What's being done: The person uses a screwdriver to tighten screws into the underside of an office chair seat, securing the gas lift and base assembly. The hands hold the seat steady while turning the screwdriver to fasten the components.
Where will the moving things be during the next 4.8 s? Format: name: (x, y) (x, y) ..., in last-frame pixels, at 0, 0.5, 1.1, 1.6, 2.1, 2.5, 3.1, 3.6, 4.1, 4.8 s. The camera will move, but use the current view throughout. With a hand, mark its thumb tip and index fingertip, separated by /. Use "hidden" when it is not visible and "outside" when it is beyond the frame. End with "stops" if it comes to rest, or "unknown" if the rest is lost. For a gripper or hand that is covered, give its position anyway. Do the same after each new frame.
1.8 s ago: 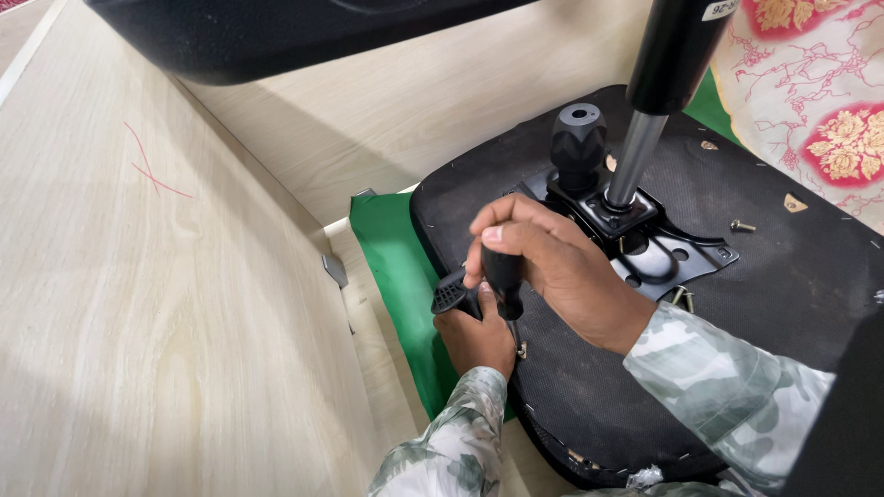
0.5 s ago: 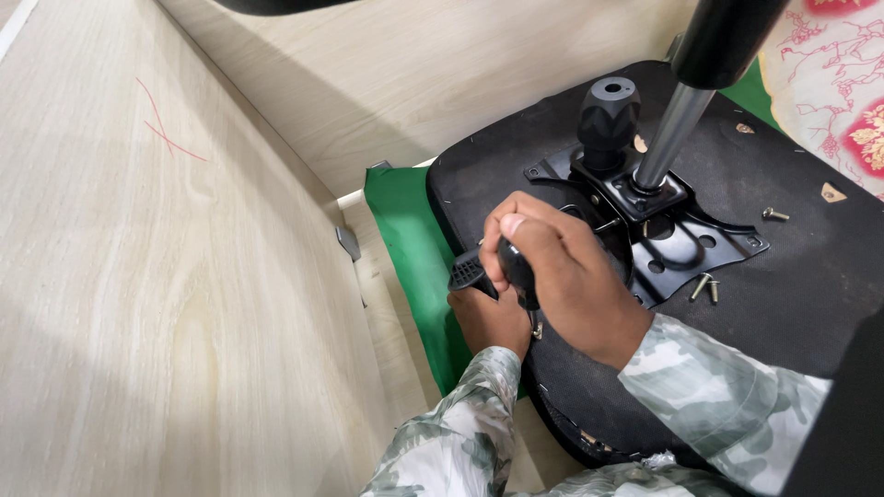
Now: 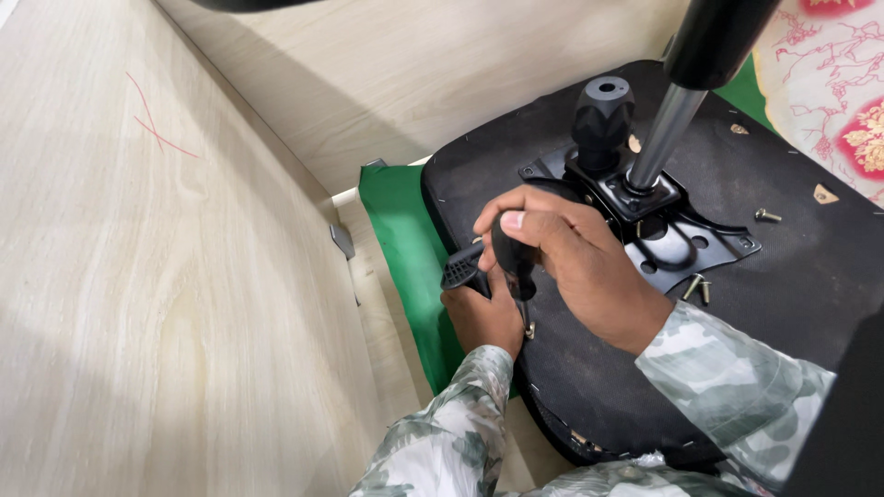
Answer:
black-handled screwdriver: (518, 266) (528, 257) (533, 253) (536, 254) (529, 254) (546, 248) (522, 263) (528, 253) (527, 256) (520, 262)
right hand: (517, 220)/(486, 234) (539, 194)/(503, 224) (532, 184)/(508, 220) (537, 193)/(516, 208) (535, 194)/(506, 211) (555, 187)/(519, 207) (517, 199)/(491, 239) (526, 176)/(499, 218) (514, 200)/(507, 210) (514, 211)/(497, 222)

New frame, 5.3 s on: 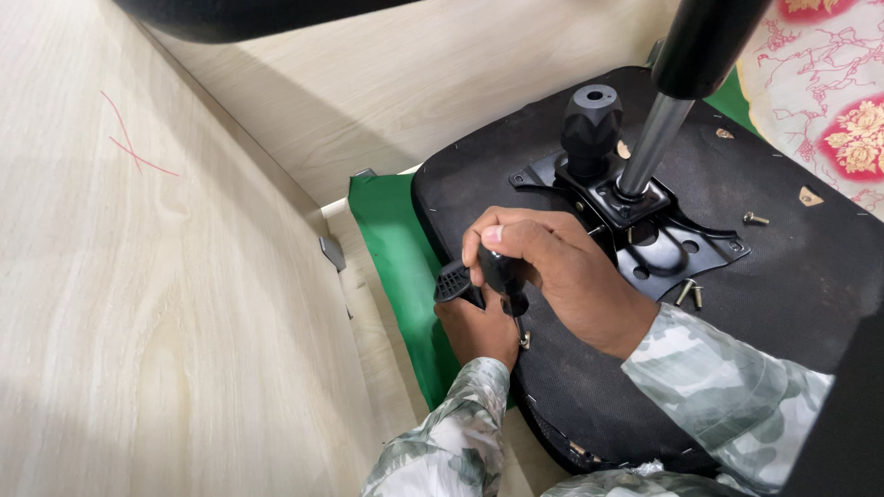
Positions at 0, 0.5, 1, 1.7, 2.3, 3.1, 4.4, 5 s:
black-handled screwdriver: (507, 282) (525, 271) (516, 278) (511, 276) (506, 272) (498, 280) (491, 283) (508, 287)
right hand: (498, 229)/(471, 267) (525, 206)/(500, 245) (512, 208)/(491, 257) (502, 210)/(482, 252) (491, 218)/(472, 228) (483, 223)/(463, 263) (483, 245)/(458, 255) (512, 238)/(474, 267)

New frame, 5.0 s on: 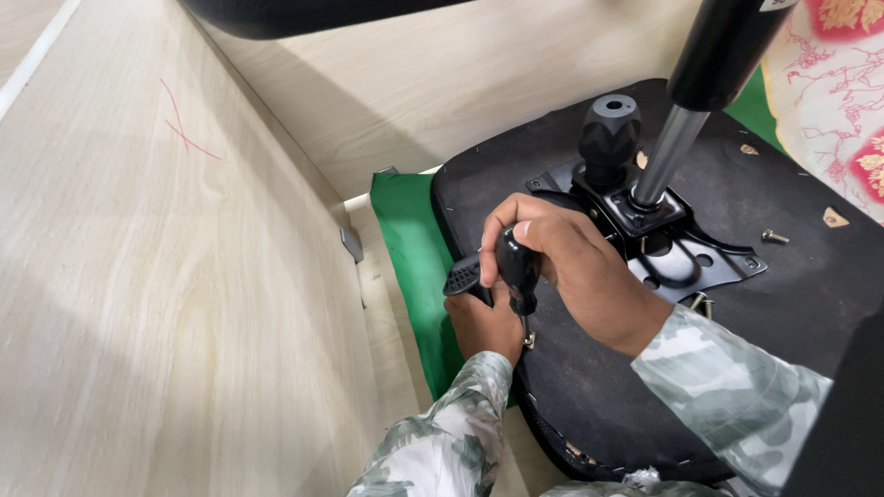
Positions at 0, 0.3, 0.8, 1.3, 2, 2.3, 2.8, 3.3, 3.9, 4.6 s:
black-handled screwdriver: (519, 273) (513, 274) (506, 274) (510, 272) (515, 278) (514, 276) (491, 284) (502, 278) (527, 272) (519, 271)
right hand: (525, 227)/(488, 254) (515, 222)/(483, 258) (495, 220)/(466, 259) (500, 216)/(482, 248) (507, 223)/(488, 239) (503, 209)/(478, 234) (476, 220)/(461, 264) (479, 229)/(474, 240) (527, 221)/(504, 230) (521, 211)/(488, 236)

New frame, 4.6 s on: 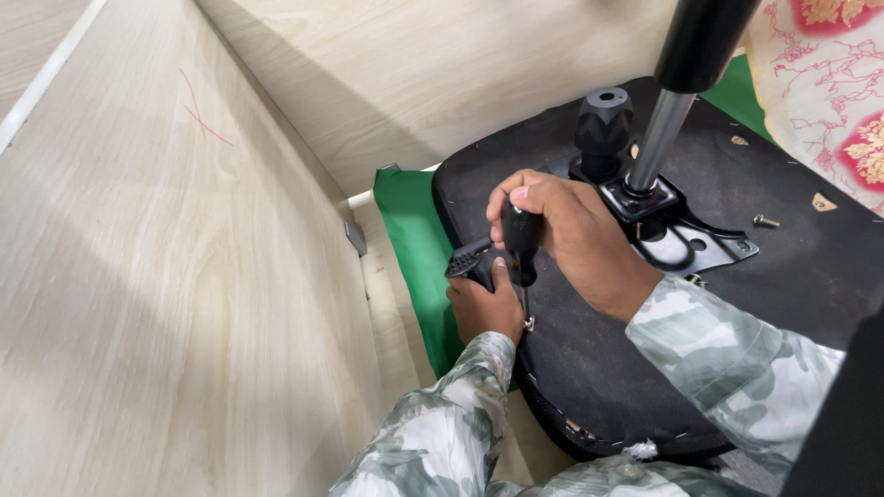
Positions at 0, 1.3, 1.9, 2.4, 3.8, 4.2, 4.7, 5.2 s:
right hand: (523, 191)/(492, 216) (510, 194)/(496, 214) (518, 183)/(495, 217) (524, 164)/(501, 207) (504, 170)/(477, 228) (499, 201)/(469, 231) (495, 192)/(480, 226) (517, 184)/(488, 208)

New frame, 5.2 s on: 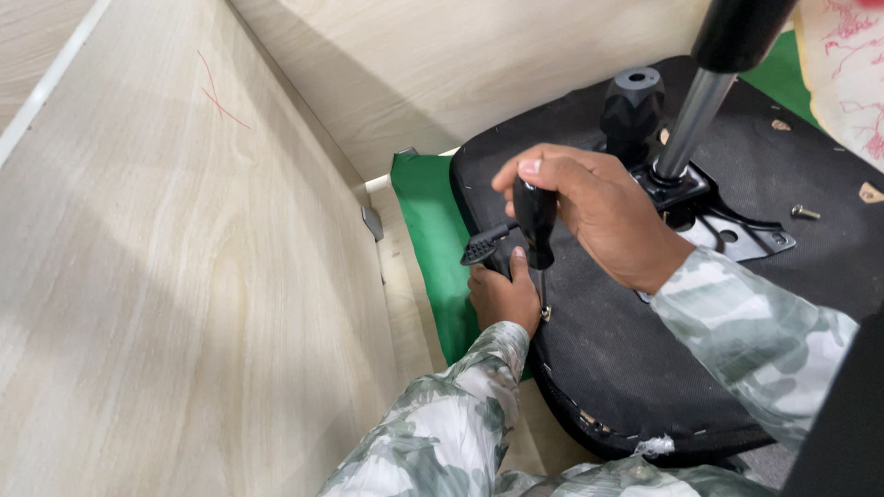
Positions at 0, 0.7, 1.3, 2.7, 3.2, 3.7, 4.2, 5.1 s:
black-handled screwdriver: (536, 229) (550, 220) (521, 242) (540, 220) (546, 217) (543, 229) stops
right hand: (536, 164)/(505, 189) (548, 144)/(530, 175) (509, 190)/(494, 211) (538, 160)/(523, 173) (550, 152)/(520, 187) (542, 162)/(514, 203) (540, 153)/(512, 208) (542, 171)/(515, 198)

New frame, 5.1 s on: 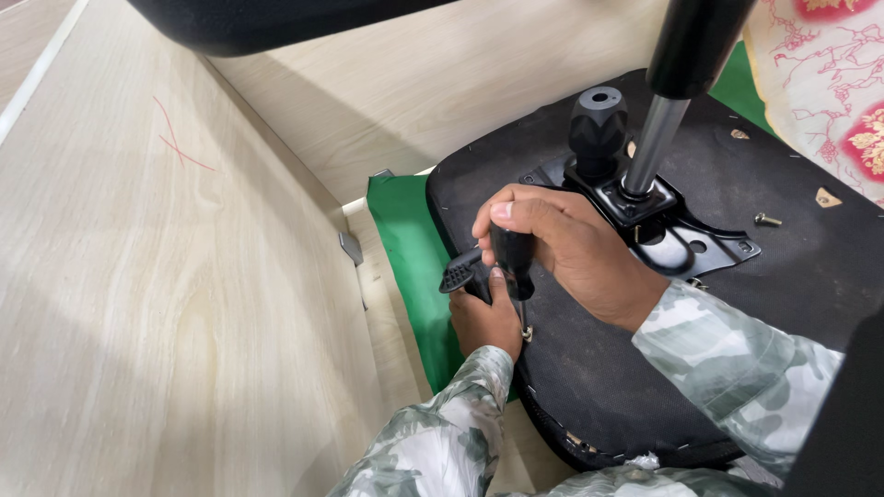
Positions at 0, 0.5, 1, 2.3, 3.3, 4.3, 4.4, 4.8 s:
black-handled screwdriver: (515, 262) (515, 256) (513, 249) (514, 259) (487, 286) (519, 253) (517, 252) (530, 250)
right hand: (509, 209)/(484, 236) (508, 186)/(484, 232) (503, 195)/(495, 203) (509, 195)/(482, 233) (464, 231)/(455, 262) (515, 184)/(482, 214) (517, 182)/(487, 213) (533, 185)/(508, 197)

